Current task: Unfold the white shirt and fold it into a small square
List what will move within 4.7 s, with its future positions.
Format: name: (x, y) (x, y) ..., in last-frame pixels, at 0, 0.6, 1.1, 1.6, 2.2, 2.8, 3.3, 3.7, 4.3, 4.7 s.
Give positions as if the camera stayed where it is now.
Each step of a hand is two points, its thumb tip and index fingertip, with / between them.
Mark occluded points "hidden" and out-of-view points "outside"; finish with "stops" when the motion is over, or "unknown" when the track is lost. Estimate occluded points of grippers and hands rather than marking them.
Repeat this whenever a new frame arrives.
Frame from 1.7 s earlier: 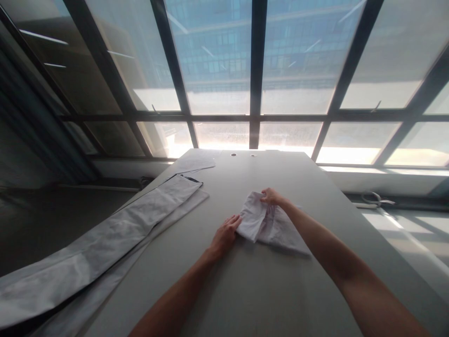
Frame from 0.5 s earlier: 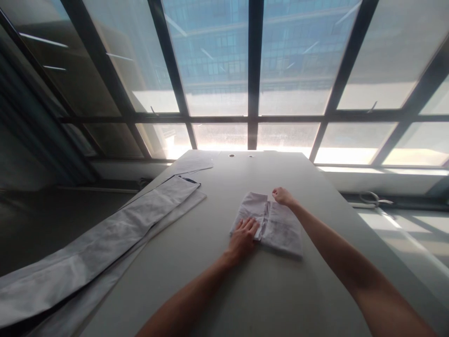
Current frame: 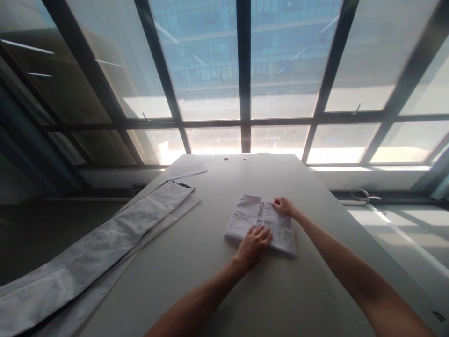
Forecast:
white shirt: (262, 225) (261, 224) (262, 223) (260, 224) (262, 224) (250, 226) (249, 226) (252, 224) stops
left hand: (267, 244)/(274, 239) (275, 243)/(281, 236) (293, 252)/(298, 244) (284, 255)/(289, 242) (245, 240)/(255, 225) (208, 218)/(210, 219) (202, 224)/(199, 211) (229, 211)/(219, 198) (221, 205)/(220, 186) (216, 200)/(209, 188)
right hand: (273, 204)/(274, 207) (279, 202)/(279, 206) (281, 203)/(279, 199) (268, 208)/(268, 202) (262, 203)/(259, 194) (249, 201)/(250, 198) (226, 187)/(225, 190) (255, 214)/(251, 213) (268, 227)/(264, 220) (268, 228)/(264, 221)

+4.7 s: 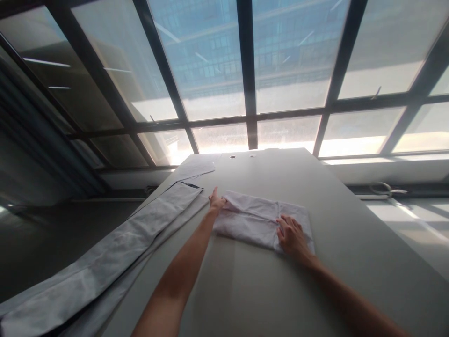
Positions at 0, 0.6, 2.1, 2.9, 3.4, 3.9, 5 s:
white shirt: (264, 222) (263, 223) (264, 230) (263, 230) stops
left hand: (225, 199)/(217, 188) (250, 204)/(253, 196) (270, 223)/(270, 214) (276, 224)/(279, 218) (276, 216)/(280, 213) (282, 218)/(286, 219) (284, 210)/(284, 204)
right hand: (280, 228)/(275, 220) (278, 230)/(276, 216) (280, 202)/(281, 204) (286, 222)/(287, 221) (285, 220)/(287, 221) (285, 218)/(286, 220) (297, 230)/(297, 217)

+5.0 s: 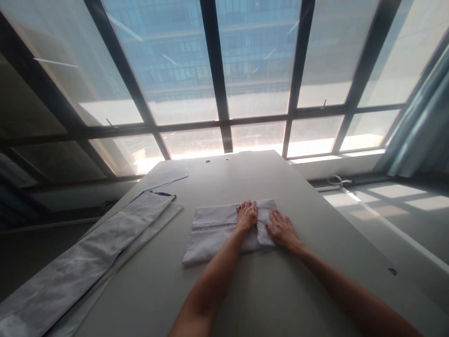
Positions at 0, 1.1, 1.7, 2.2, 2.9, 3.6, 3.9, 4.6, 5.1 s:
left hand: (257, 207)/(257, 202) (252, 205)/(253, 200) (258, 209)/(261, 206) (265, 214)/(265, 204) (265, 217)/(264, 207) (262, 215)/(263, 206) (255, 211)/(254, 203) (204, 222)/(202, 213) (192, 227)/(193, 224)
right hand: (268, 223)/(269, 212) (265, 235)/(264, 218) (276, 240)/(260, 228) (271, 221)/(265, 211) (270, 206)/(269, 199) (275, 208)/(274, 200) (259, 214)/(260, 204) stops

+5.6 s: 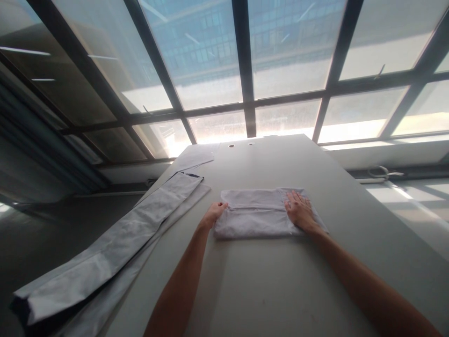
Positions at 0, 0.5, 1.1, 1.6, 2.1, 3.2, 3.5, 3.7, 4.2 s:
white shirt: (267, 213) (267, 214) (277, 212) (280, 212) stops
left hand: (228, 204)/(225, 210) (228, 201)/(227, 204) (252, 197)/(252, 189) (268, 207)/(266, 205) (275, 206)/(275, 209) (277, 232)/(274, 210) (264, 228)/(273, 216) (268, 229)/(277, 218) (255, 232)/(264, 214)
right hand: (287, 203)/(288, 194) (287, 202)/(288, 194) (286, 202)/(287, 193) (286, 202)/(288, 193) (286, 202)/(287, 193) (277, 205)/(272, 195) (275, 209)/(269, 201) (281, 207)/(272, 198) (274, 212)/(267, 202)

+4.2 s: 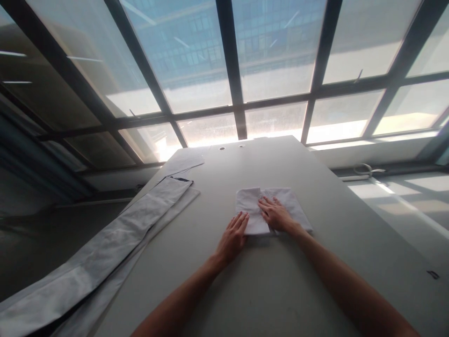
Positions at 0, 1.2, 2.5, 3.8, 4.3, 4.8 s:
white shirt: (271, 212) (272, 212) (272, 213) (253, 216) (253, 215) (252, 212)
left hand: (243, 235)/(252, 216) (251, 213)/(252, 203) (268, 200)/(267, 191) unknown
right hand: (263, 213)/(256, 204) (258, 220)/(256, 204) (244, 242)/(243, 226) (247, 199)/(247, 194) (262, 196)/(259, 195) (257, 233)/(250, 215)

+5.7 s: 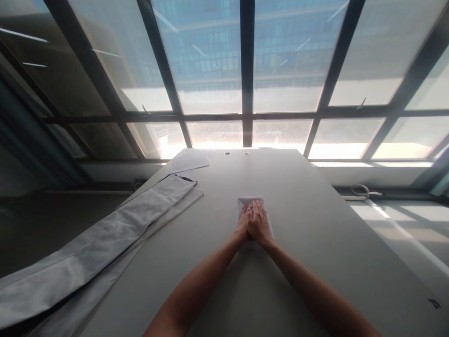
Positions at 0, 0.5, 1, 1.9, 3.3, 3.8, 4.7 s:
white shirt: (253, 220) (255, 222) (262, 226) (257, 224) (266, 219) (263, 219) (266, 220)
left hand: (260, 221)/(263, 208) (250, 201)/(252, 197) (240, 216)/(240, 210) (226, 202)/(229, 197) (248, 234)/(253, 233) (246, 233)/(248, 236) (247, 224)/(253, 214)
right hand: (251, 210)/(254, 200) (246, 234)/(246, 216) (281, 213)/(270, 204) (294, 215)/(292, 209) (269, 237)/(258, 226) (275, 229)/(275, 217) (258, 247)/(252, 229)

